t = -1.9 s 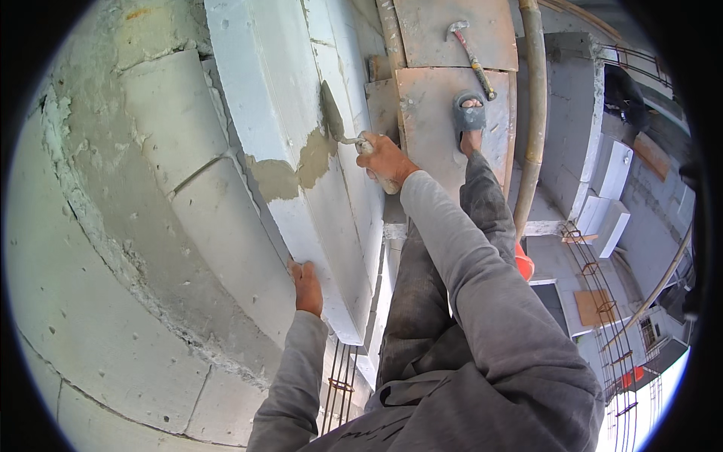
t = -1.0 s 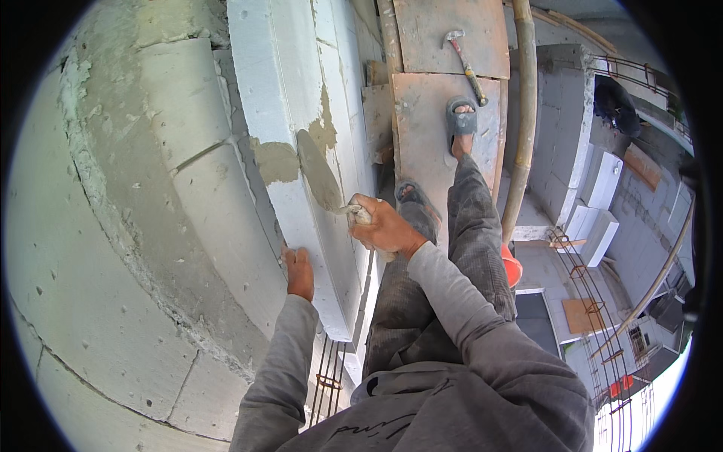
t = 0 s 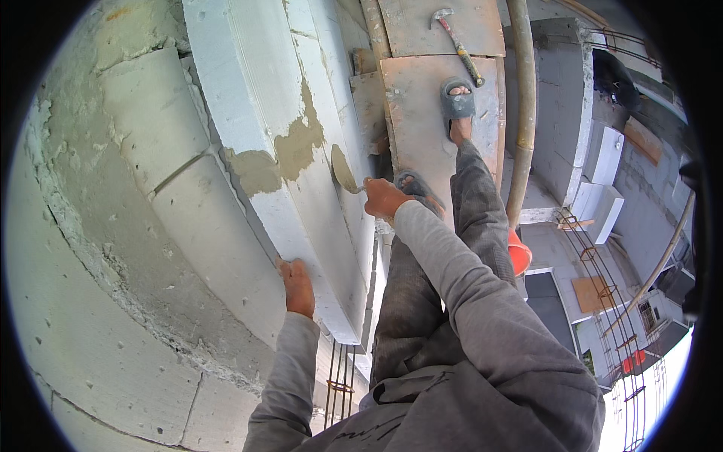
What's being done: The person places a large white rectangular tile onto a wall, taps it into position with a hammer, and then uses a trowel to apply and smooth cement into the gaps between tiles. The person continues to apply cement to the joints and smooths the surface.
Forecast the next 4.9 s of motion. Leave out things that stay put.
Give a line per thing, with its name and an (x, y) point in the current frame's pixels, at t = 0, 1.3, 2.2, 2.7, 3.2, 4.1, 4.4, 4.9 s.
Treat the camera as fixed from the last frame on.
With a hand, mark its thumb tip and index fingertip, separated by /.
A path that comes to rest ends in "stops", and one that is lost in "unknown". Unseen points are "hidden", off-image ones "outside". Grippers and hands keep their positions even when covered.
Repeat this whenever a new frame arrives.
metal trowel with wooden handle: (345, 174) (316, 127) (308, 171) (308, 162) (337, 151) (315, 97) outside outside
left hand: (295, 261)/(282, 255) (303, 262)/(286, 251) (309, 255)/(288, 243) (307, 246)/(287, 238) (222, 83)/(183, 83) (210, 58)/(181, 54) (202, 56)/(180, 68) (195, 79)/(170, 83)
right hand: (374, 202)/(370, 187) (340, 167)/(346, 150) (347, 222)/(353, 204) (338, 206)/(346, 187) (346, 184)/(351, 163) (324, 116)/(325, 108) outside (431, 5)/(441, 3)

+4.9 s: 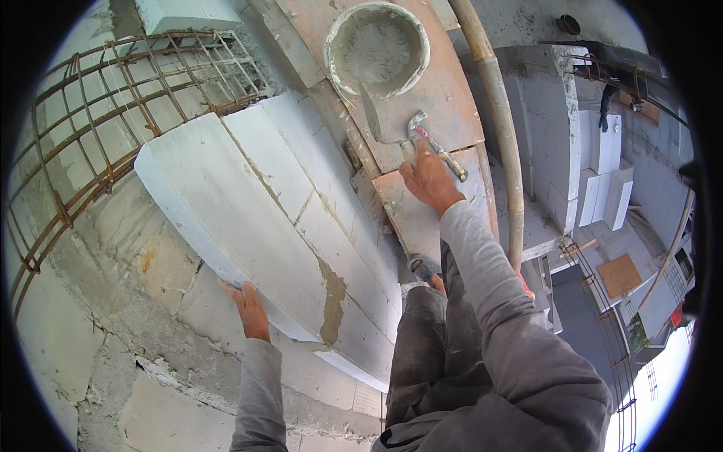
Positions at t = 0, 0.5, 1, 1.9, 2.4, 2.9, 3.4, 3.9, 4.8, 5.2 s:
metal trowel with wooden handle: (373, 121) (356, 57) (375, 72) (321, 244) (318, 222) (320, 221) (316, 246) (318, 232) (374, 66) (352, 67)
left hand: (245, 286)/(222, 282) (243, 306)/(227, 303) (239, 303)/(231, 300) (238, 278)/(218, 273) unknown
right hand: (401, 166)/(411, 147) (375, 82)/(381, 82) (392, 110)/(397, 95) (362, 267)/(355, 252) (351, 253)/(350, 235) (350, 244)/(344, 231) (354, 265)/(348, 246) (343, 266)/(344, 246) (407, 90)/(412, 73) (381, 92)/(385, 90)

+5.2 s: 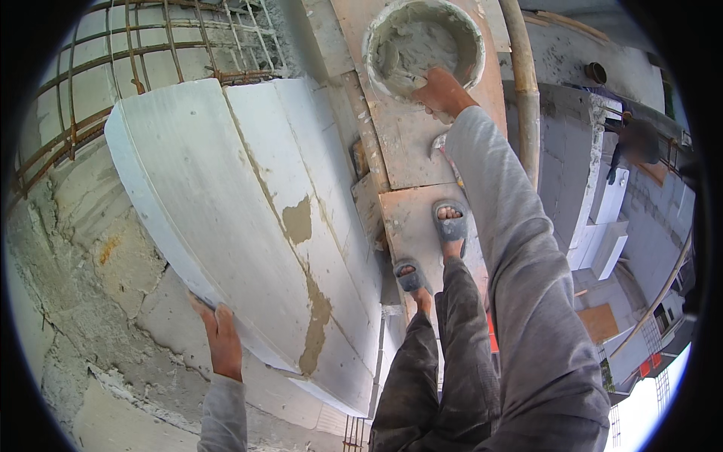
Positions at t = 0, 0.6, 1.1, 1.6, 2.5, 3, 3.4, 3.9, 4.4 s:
metal trowel with wooden handle: (390, 60) (361, 235) (318, 301) (289, 249) (271, 205) (330, 315) (280, 250) (409, 80) (398, 51)
left hand: (216, 307)/(193, 295) (212, 293)/(193, 285) (214, 278)/(188, 265) (212, 278)/(184, 265) (214, 285)/(189, 275) (208, 278)/(189, 269) (214, 285)/(185, 269) (222, 290)/(194, 276) (218, 307)/(192, 295)
right hand: (415, 96)/(420, 94) (390, 278)/(390, 259) (344, 339)/(348, 317) (312, 295)/(316, 265) (306, 257)/(307, 233) (349, 351)/(355, 334) (310, 298)/(310, 276) (436, 137)/(450, 118) (414, 91)/(421, 87)

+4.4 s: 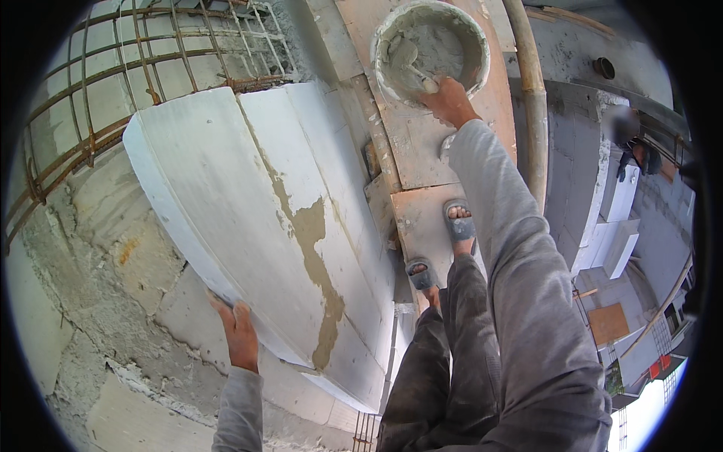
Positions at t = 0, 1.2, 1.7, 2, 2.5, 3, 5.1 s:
metal trowel with wooden handle: (404, 55) (277, 175) (261, 176) (412, 73) (416, 55) (265, 156) (250, 124)
left hand: (235, 304)/(210, 293) (248, 293)/(216, 276) (250, 294)/(218, 276) (250, 297)/(217, 280) (244, 305)/(214, 291) unknown
right hand: (421, 94)/(429, 90) (314, 226)/(317, 195) (306, 225)/(310, 192) (430, 114)/(444, 107) (427, 105)/(425, 104) (307, 203)/(307, 170) (292, 197)/(298, 179)

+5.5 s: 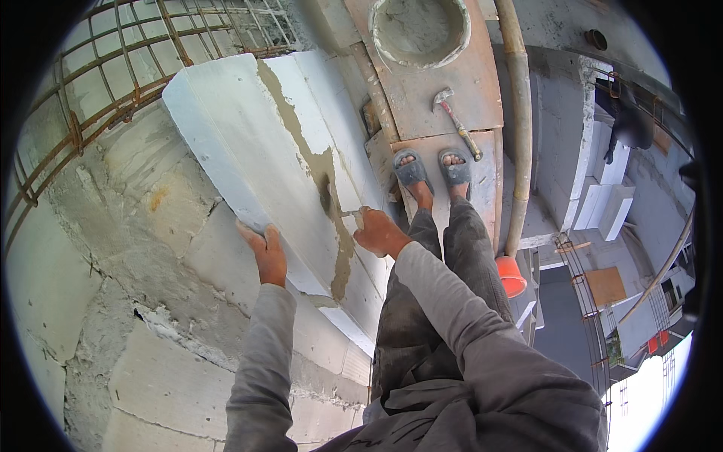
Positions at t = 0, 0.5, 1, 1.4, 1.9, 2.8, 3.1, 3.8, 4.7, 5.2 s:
metal trowel with wooden handle: (331, 200) (307, 146) (266, 69) (353, 221) (274, 85) (360, 269) (343, 252) (307, 178) (324, 164) (299, 127)
left hand: (269, 227)/(236, 218) (276, 228)/(242, 219) (283, 230)/(250, 222) (282, 230)/(249, 221) (284, 229)/(251, 220) (269, 223)/(238, 214) (265, 215)/(234, 207) (258, 209)/(228, 203) (256, 227)/(231, 221) (261, 234)/(234, 227)
right hand: (357, 234)/(363, 221) (335, 173)/(336, 165) (297, 109)/(305, 84) (375, 238)/(375, 221) (308, 108)/(305, 96) (370, 296)/(372, 277) (363, 289)/(363, 260) (333, 231)/(333, 205) (350, 201)/(348, 176) (325, 173)/(324, 146)

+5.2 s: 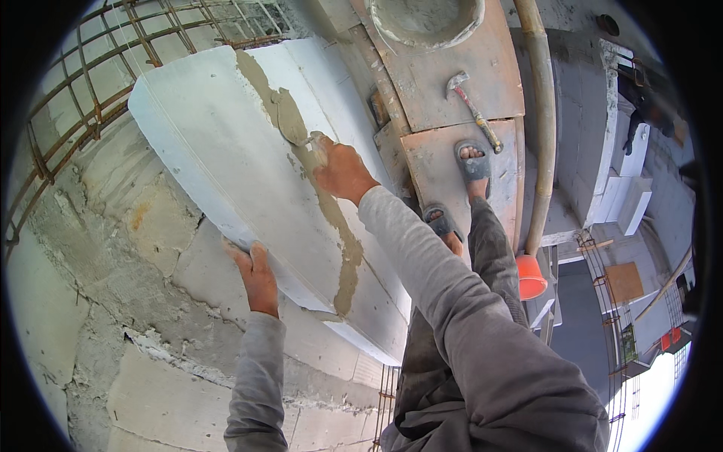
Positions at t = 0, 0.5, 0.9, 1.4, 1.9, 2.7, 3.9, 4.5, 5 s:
metal trowel with wooden handle: (293, 124) (271, 83) (333, 192) (321, 242) (392, 289) (326, 234) (376, 315) (527, 254) (556, 276)
left hand: (255, 246)/(228, 237) (258, 247)/(227, 236) (254, 239)/(227, 230) (256, 223)/(224, 215) (250, 237)/(224, 224) (382, 316)/(342, 316) (386, 318)/(346, 317) (390, 334)/(351, 328) (400, 254)/(361, 230)
right hand: (324, 175)/(323, 144) (292, 121)/(291, 92) (356, 239)/(356, 203) (357, 299)/(357, 268) (415, 335)/(416, 311) (342, 271)/(348, 255) (392, 339)/(400, 331) (529, 283)/(533, 270) (542, 313)/(550, 306)

